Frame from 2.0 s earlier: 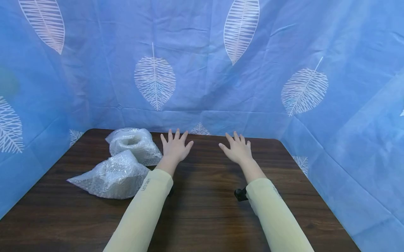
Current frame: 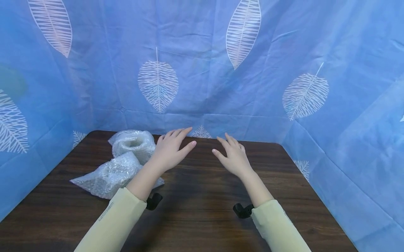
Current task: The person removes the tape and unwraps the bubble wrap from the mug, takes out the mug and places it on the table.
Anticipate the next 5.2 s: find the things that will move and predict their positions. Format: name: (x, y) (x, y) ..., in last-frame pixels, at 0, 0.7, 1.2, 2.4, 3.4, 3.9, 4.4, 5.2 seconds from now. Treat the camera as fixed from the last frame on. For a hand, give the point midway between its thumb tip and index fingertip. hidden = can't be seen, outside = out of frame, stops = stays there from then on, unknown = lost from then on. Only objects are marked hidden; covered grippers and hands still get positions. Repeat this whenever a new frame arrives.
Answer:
left hand: (199, 135) (184, 141) (171, 143) (122, 139) (112, 150) (115, 156) (118, 161) (122, 162)

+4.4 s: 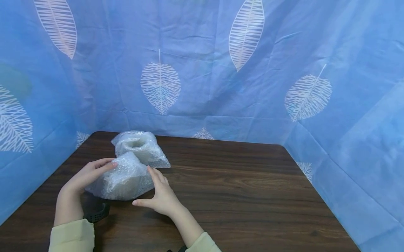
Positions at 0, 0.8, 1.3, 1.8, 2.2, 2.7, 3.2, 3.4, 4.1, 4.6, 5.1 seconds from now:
bubble-wrapped mug: (125, 178) (125, 178) (126, 178) (127, 178) (129, 178) (132, 178) (133, 176) (135, 174) (139, 171) (146, 168) (159, 168)
left hand: (121, 161) (124, 162) (129, 162) (131, 162) (134, 162) (137, 162) (138, 159) (140, 157) (143, 153) (148, 154) (158, 164)
right hand: (145, 182) (145, 183) (146, 181) (148, 179) (150, 178) (151, 178) (154, 175) (155, 174) (161, 169) (169, 167) (181, 168)

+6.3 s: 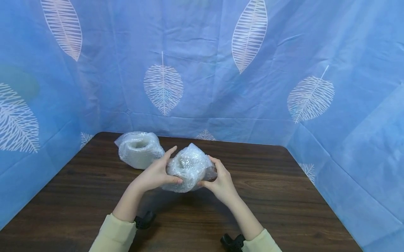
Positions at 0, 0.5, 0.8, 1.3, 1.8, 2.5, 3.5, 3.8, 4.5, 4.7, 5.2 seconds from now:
bubble-wrapped mug: (189, 169) (194, 166) (201, 165) (206, 167) (207, 170) stops
left hand: (185, 163) (192, 164) (198, 161) (203, 164) (204, 166) (205, 164) (204, 165) (203, 164) (203, 162) stops
right hand: (207, 170) (212, 167) (217, 166) (222, 168) (222, 171) (224, 171) (227, 170) (233, 168) (228, 161) (222, 163) (216, 166)

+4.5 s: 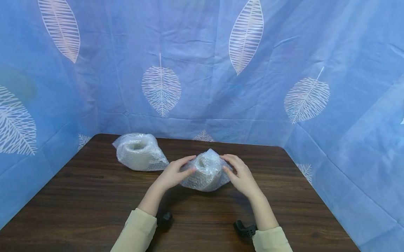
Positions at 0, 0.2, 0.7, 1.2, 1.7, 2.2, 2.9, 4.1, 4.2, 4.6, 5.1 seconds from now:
right hand: (226, 162) (220, 164) (214, 166) (211, 168) (211, 169) (213, 171) (212, 173) (223, 164) (224, 161) (230, 152) (235, 152)

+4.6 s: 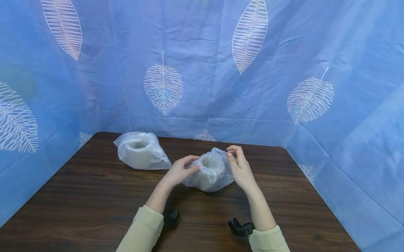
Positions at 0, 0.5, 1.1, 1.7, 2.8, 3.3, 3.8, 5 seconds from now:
right hand: (232, 152) (237, 152) (237, 161) (227, 167) (224, 168) stops

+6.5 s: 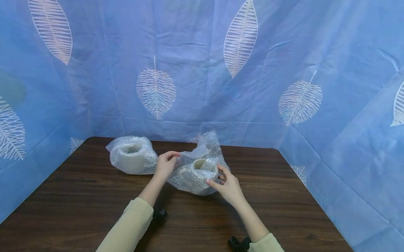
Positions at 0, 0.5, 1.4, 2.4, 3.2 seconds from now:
left hand: (183, 156) (185, 155) (187, 155) (198, 164) (204, 169)
right hand: (216, 172) (217, 172) (215, 173) (219, 171) (226, 163)

